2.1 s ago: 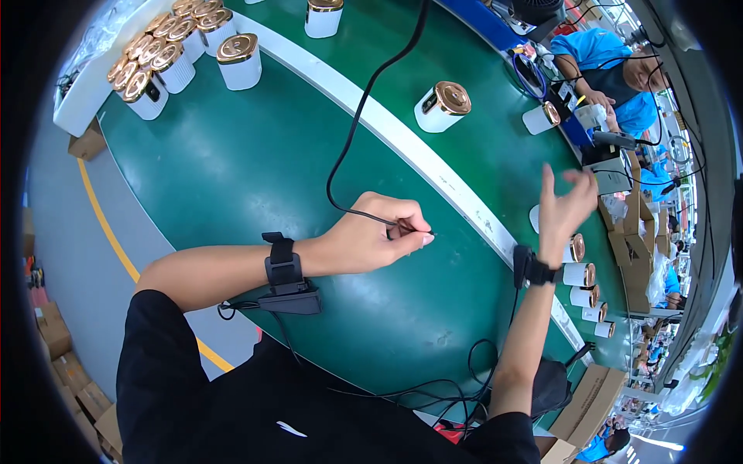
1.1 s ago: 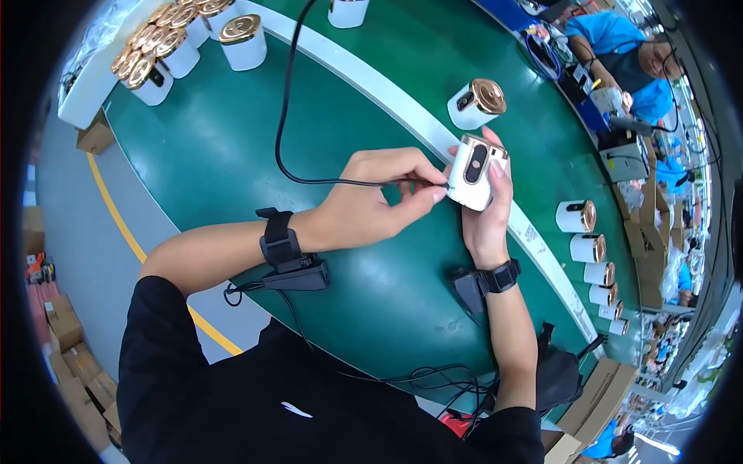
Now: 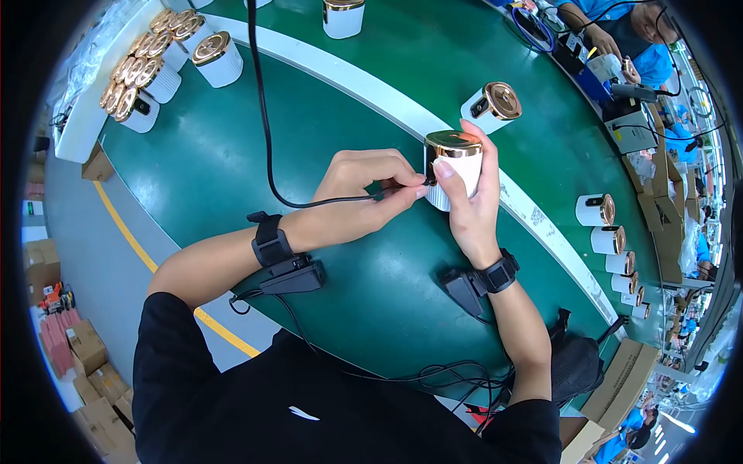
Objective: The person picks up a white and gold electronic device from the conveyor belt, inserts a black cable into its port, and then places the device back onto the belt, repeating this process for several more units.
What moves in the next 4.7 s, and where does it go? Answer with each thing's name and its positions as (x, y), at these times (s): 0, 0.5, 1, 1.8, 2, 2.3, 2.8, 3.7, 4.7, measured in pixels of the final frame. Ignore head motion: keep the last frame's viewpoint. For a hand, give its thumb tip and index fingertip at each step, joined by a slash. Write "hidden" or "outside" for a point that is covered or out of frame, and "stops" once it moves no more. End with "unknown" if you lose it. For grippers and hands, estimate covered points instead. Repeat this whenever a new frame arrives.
black cable: (268, 145) (266, 147) (267, 129) (268, 102) (288, 100) (285, 103) (259, 111) (284, 125) (293, 102)
white and gold device: (453, 169) (449, 177) (454, 174) (618, 160) (588, 207) (604, 254) stops
white and gold device: (490, 108) (490, 108) (490, 108) (490, 108) (490, 108) (490, 108) (480, 180) (471, 200) (569, 233)
white and gold device: (344, 16) (344, 16) (344, 16) (344, 16) (344, 16) (344, 16) (344, 16) (344, 16) (440, 90)
left hand: (417, 194)/(416, 185) (416, 200)/(415, 194) (417, 194)/(419, 188) (419, 181)/(419, 180) (419, 187)/(417, 185) (416, 193)/(412, 191) (426, 209)/(436, 194) (427, 217)/(430, 209) (394, 205)/(397, 203)
right hand: (438, 166)/(462, 126) (440, 168)/(459, 133) (441, 163)/(457, 132) (605, 142)/(621, 142) (587, 186)/(609, 189) (559, 174)/(581, 149) (511, 146)/(481, 131) (447, 173)/(464, 147) (449, 99)/(479, 74)

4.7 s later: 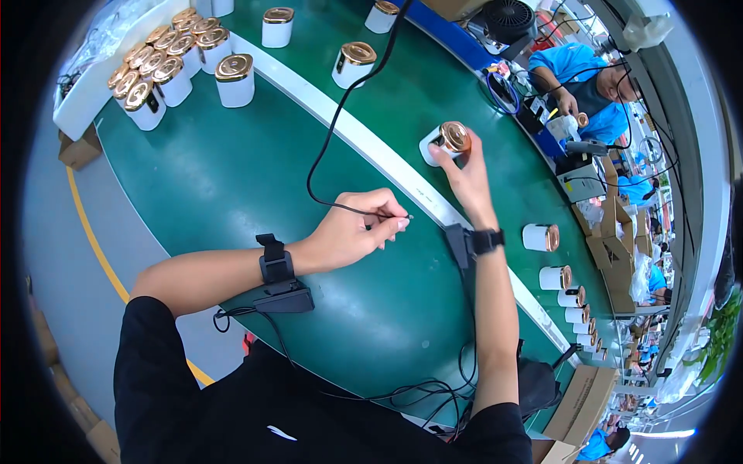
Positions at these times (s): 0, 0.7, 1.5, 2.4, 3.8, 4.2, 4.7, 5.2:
black cable: (331, 130) (281, 143) (311, 154) (274, 123) (312, 134) (372, 105) (319, 74) (293, 132)
white and gold device: (445, 143) (432, 183) (526, 203) (552, 271) stops
white and gold device: (354, 65) (354, 65) (354, 65) (396, 154) (469, 175) (534, 231) stops
white and gold device: (277, 27) (277, 27) (277, 27) (277, 27) (277, 27) (277, 27) (362, 89) (434, 180)
left hand: (400, 226)/(403, 225) (402, 208)/(405, 201) (406, 246)/(405, 244) (380, 188)/(380, 181) (403, 206)/(402, 209) (385, 227)/(378, 230) (368, 170)/(368, 165) (404, 195)/(404, 189)
right hand: (443, 150)/(467, 132) (440, 171)/(417, 159) (527, 186)/(539, 186) (419, 140)/(401, 127) (458, 158)/(473, 148) (499, 185)/(519, 190) (375, 79)/(360, 76) (436, 169)/(430, 142)

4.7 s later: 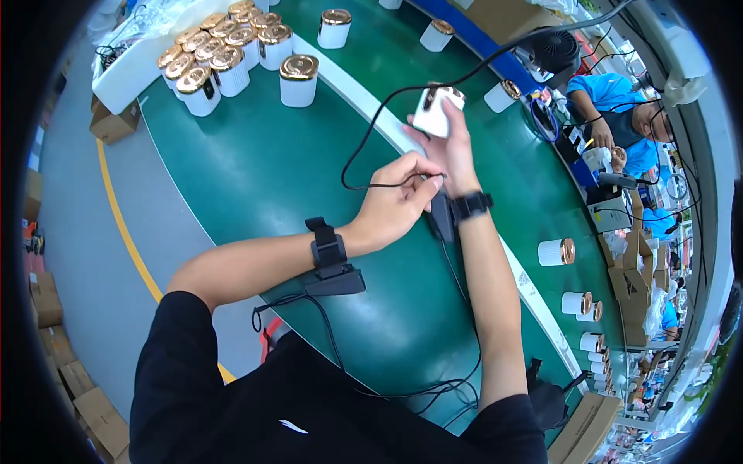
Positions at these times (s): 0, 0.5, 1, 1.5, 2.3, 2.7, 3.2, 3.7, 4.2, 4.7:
black cable: (401, 90) (372, 141) (380, 143) (379, 140) (439, 113) (491, 121) (358, 160) (377, 172) (373, 151) (436, 114)
white and gold device: (438, 110) (503, 201) (521, 202) (515, 199) (563, 278) stops
white and gold device: (502, 95) (502, 95) (502, 95) (502, 95) (502, 95) (529, 136) (470, 203) (478, 199) (482, 201) (530, 239)
left hand: (439, 184)/(438, 180) (464, 209)/(463, 204) (470, 209)/(468, 205) (465, 208)/(467, 205) (450, 216)/(444, 216) (450, 217)/(446, 217) (453, 213)/(455, 206) (457, 213)/(456, 211) (458, 206)/(458, 207) (437, 215)/(435, 218)
right hand: (445, 100)/(426, 94) (493, 189)/(486, 163) (491, 194)/(499, 167) (484, 192)/(492, 168) (507, 142)/(532, 145) (524, 131)/(533, 134) (479, 198)/(470, 173) (475, 196)/(487, 173) (474, 196)/(495, 173) (534, 225)/(547, 232)

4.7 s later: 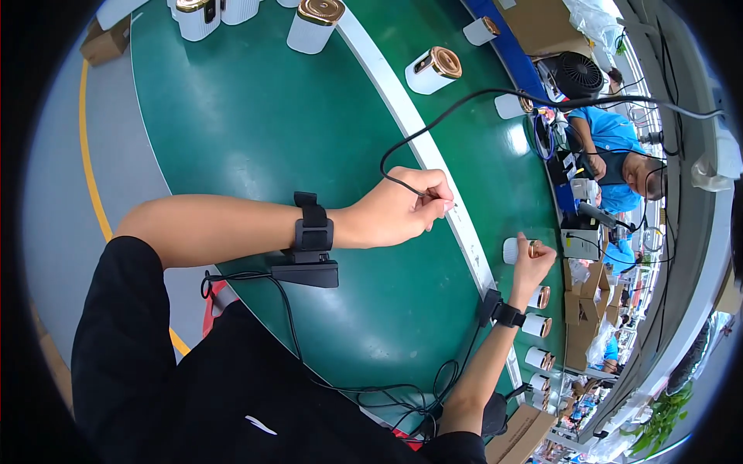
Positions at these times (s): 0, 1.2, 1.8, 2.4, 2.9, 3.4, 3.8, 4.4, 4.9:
black cable: (476, 94) (387, 124) (376, 121) (404, 104) (469, 80) (511, 108) (422, 82) (387, 98) (398, 111)
white and gold device: (520, 251) (575, 323) stops
white and gold device: (433, 70) (479, 177) (482, 181) (499, 186) (567, 288) stops
white and gold device: (513, 104) (513, 104) (513, 104) (513, 104) (513, 104) (550, 157) (482, 175) (473, 186) (475, 187)
left hand: (446, 208)/(443, 210) (457, 184)/(452, 185) (456, 181)/(450, 182) (470, 177)/(466, 180) (451, 184)/(450, 189) (457, 173)/(453, 176) (458, 182)/(459, 180) (455, 184)/(454, 186) (460, 188)/(454, 191)
right hand: (523, 236)/(534, 246) (485, 165)/(485, 145) (482, 166)/(482, 147) (496, 166)/(501, 149) (534, 220)/(552, 232) (549, 149)/(559, 158) (484, 176)/(477, 150) (471, 187)/(476, 156) (483, 180)/(481, 156)

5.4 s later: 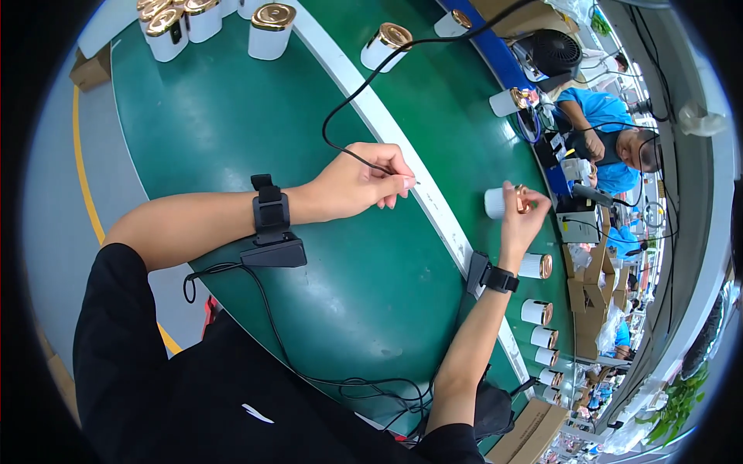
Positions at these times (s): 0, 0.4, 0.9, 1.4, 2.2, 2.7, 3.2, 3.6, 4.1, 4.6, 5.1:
black cable: (377, 70) (381, 61) (355, 73) (354, 70) hidden hidden (353, 74) (391, 56) (370, 59) (318, 85) (333, 93)
white and gold device: (504, 202) (552, 238) stops
white and gold device: (509, 101) (509, 101) (509, 101) (509, 101) (509, 101) (509, 101) (509, 101) (540, 152) (486, 174) (450, 189) (444, 190)
left hand: (409, 182)/(403, 186) (420, 179)/(415, 183) (435, 175)/(430, 178) (431, 176)/(427, 177) unknown
right hand: (506, 184)/(519, 184) (619, 427)/(596, 409) (631, 421)/(606, 425) (621, 429)/(598, 413) (635, 412)/(608, 420) (623, 413)/(603, 409) (615, 364)/(581, 344) (540, 139)/(555, 160) (507, 164)/(493, 140) (466, 181)/(463, 151) (453, 179)/(457, 154)

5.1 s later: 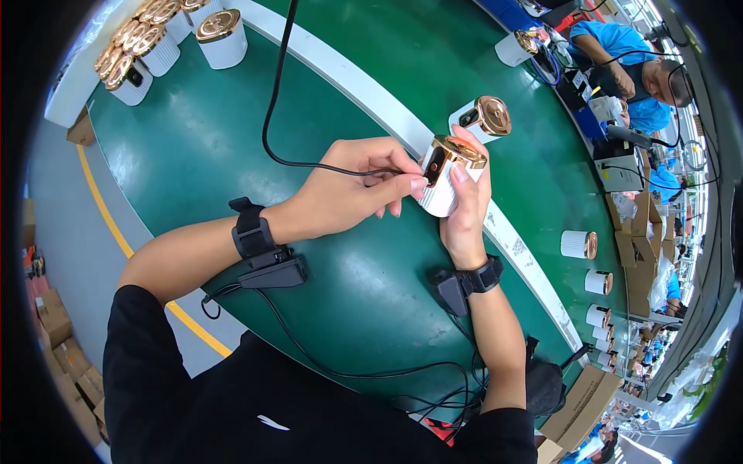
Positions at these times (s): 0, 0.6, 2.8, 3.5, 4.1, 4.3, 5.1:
black cable: (273, 102) (284, 118) (274, 113) (294, 115) (264, 106) (296, 111) (335, 87)
white and gold device: (449, 175) (453, 178) (589, 278) stops
white and gold device: (481, 119) (481, 119) (440, 179) (454, 182) (575, 201) (569, 245) (589, 254)
white and gold device: (515, 46) (515, 46) (515, 46) (515, 46) (515, 46) (515, 46) (569, 137)
left hand: (418, 182)/(415, 186) (415, 187)/(423, 183) (406, 195)/(413, 183) (416, 189)/(412, 192) (421, 207)/(414, 212) (416, 209)/(409, 213) (415, 208)/(413, 206)
right hand: (451, 164)/(457, 129) (455, 164)/(462, 134) (465, 155)/(447, 133) (442, 159)/(453, 134) (558, 167)/(579, 170) (574, 212)/(590, 223) (566, 129)/(550, 121)

